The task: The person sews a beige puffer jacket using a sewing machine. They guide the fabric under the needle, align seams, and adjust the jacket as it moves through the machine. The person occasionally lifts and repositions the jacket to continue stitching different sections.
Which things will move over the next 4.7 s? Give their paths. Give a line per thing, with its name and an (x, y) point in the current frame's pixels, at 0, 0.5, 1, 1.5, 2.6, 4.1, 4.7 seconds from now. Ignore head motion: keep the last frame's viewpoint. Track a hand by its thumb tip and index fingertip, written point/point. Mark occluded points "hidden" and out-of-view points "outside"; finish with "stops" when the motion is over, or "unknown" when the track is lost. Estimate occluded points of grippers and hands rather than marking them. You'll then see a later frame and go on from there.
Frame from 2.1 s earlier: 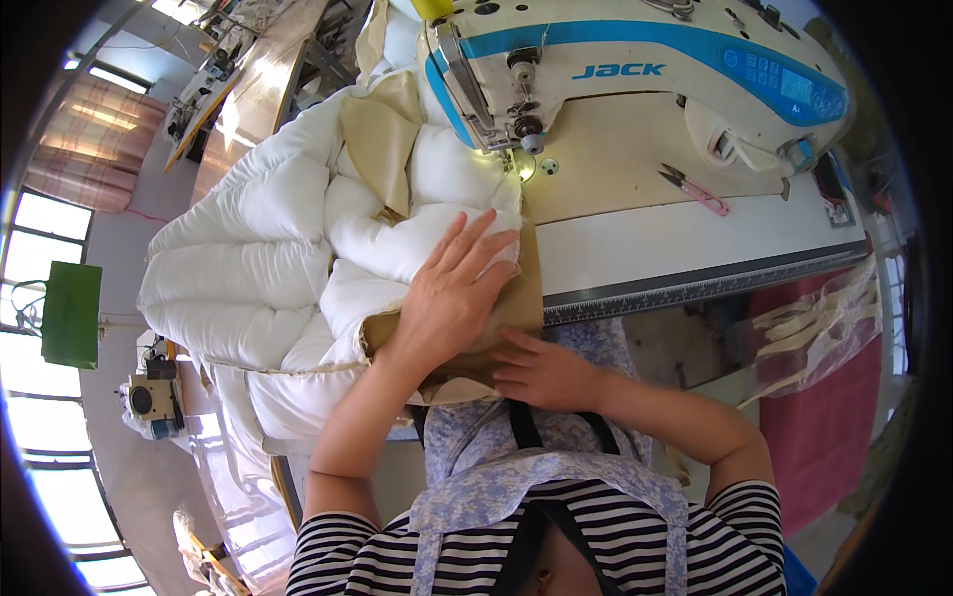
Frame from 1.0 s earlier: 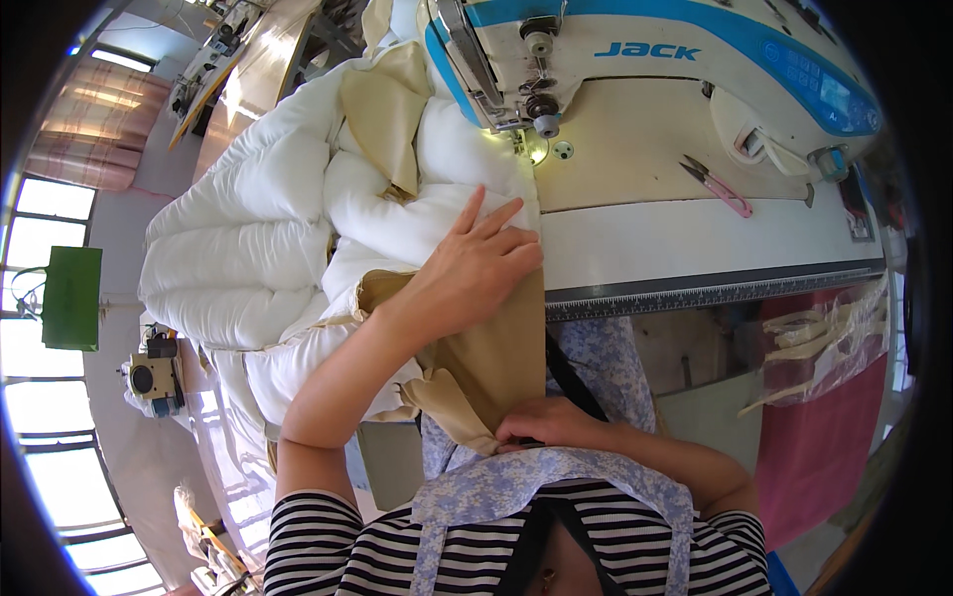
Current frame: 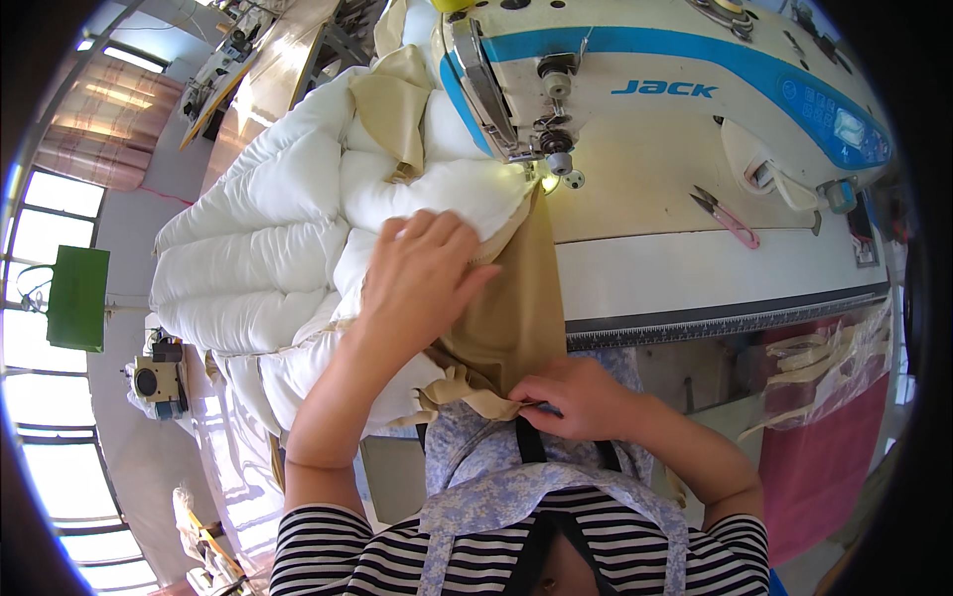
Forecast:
left hand: (484, 262)/(471, 239) (521, 341)/(522, 332) (525, 353)/(540, 328) (509, 322)/(528, 299) (519, 265)/(528, 264) (338, 355)/(341, 345) (514, 341)/(530, 318)
right hand: (521, 412)/(521, 403) (503, 444)/(494, 436) (452, 276)/(449, 242) (545, 403)/(534, 394) (514, 412)/(510, 398) (492, 423)/(493, 416) (528, 423)/(534, 417)

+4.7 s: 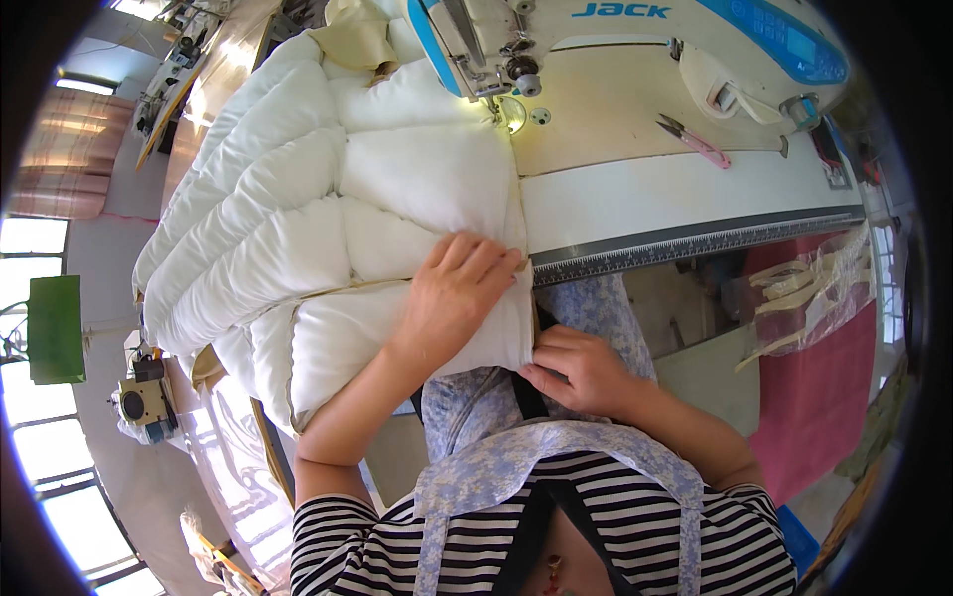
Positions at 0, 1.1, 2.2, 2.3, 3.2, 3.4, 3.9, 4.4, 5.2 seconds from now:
beige puffer jacket with white padding: (335, 216) (343, 188) (334, 186) (335, 180) (320, 182) (333, 178) (339, 171) (340, 171) (328, 155)
left hand: (499, 286)/(513, 258) (489, 233)/(499, 224) (510, 190)/(507, 179) (509, 184)/(507, 173) (359, 312)/(350, 307) (482, 268)/(495, 239) (498, 226)/(505, 203) (517, 209)/(522, 193) (484, 188)/(490, 166)
right hand: (527, 368)/(532, 362) (526, 363)/(518, 352) (522, 306)/(522, 297) (519, 299)/(521, 291) (509, 295)/(523, 281) (527, 297)/(533, 281) (539, 276)/(530, 267) (543, 279)/(535, 271) (515, 228)/(522, 205)

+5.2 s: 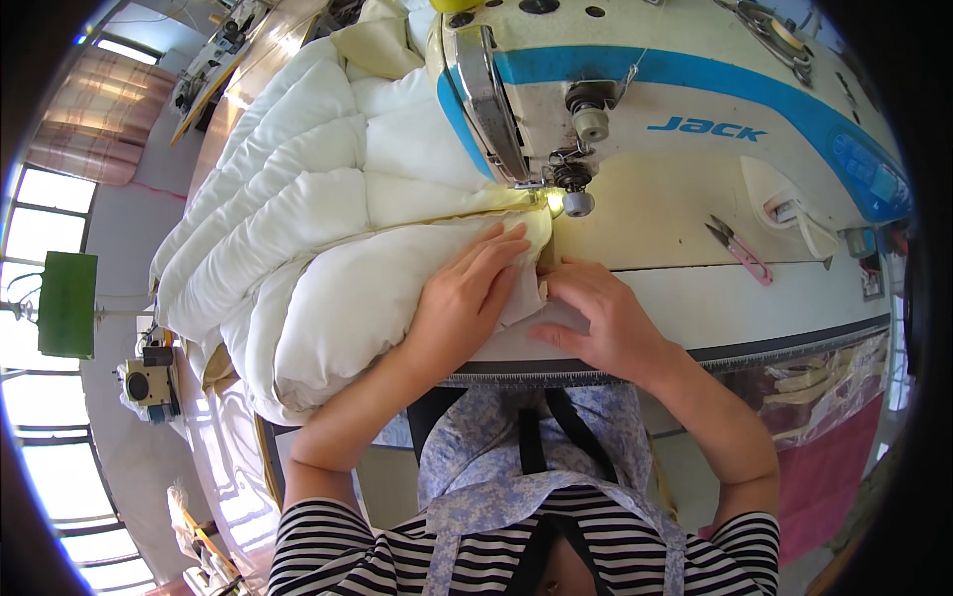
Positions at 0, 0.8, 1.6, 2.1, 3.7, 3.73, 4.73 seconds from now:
beige puffer jacket with white padding: (350, 216) (358, 220) (348, 222) (342, 216) (317, 185) (315, 187) (293, 210)
left hand: (512, 273)/(522, 251) (529, 299)/(540, 286) (532, 317)/(544, 302) (533, 271)/(540, 256) (515, 208)/(528, 190) (516, 207)/(529, 189) (443, 217)/(442, 199)
right hand: (537, 322)/(548, 298) (491, 359)/(484, 334) (571, 254)/(554, 241) (563, 268)/(560, 255) (581, 227)/(557, 205) (582, 226)/(557, 205) (610, 248)/(586, 241)

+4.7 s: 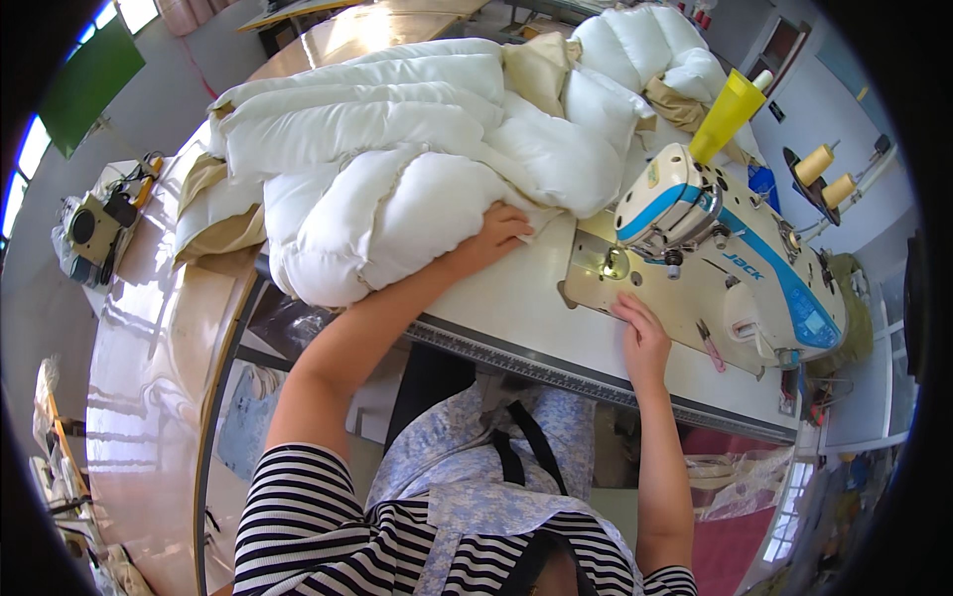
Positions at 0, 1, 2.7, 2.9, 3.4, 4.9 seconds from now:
beige puffer jacket with white padding: (402, 156) (69, 377) (273, 316) (154, 482) hidden (708, 94)
left hand: (521, 241)/(530, 227) (148, 103)/(151, 96) (119, 271)/(83, 233) unknown
right hand: (630, 316)/(618, 306) (439, 309)/(431, 295) (326, 423)/(300, 297) (171, 350)/(110, 136) (237, 151)/(319, 13) (634, 386)/(636, 370)

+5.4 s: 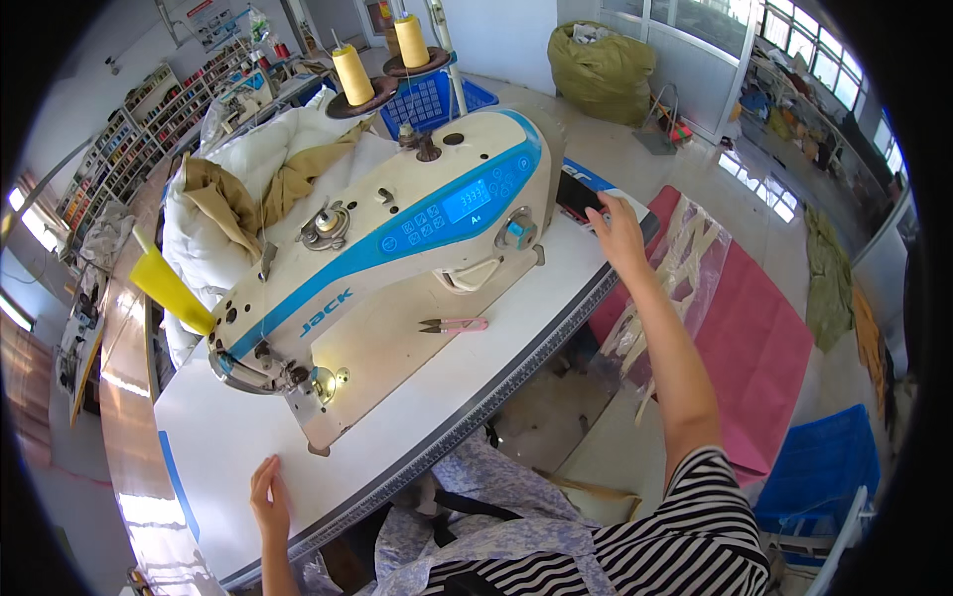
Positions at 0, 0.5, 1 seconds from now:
black smartphone in red case: (578, 197) (568, 184) (528, 397)
left hand: (273, 478)/(277, 463) (308, 526)/(318, 515) (507, 469)/(514, 433)
right hand: (585, 212)/(596, 200) (567, 196)/(586, 196) (550, 421)/(537, 397)

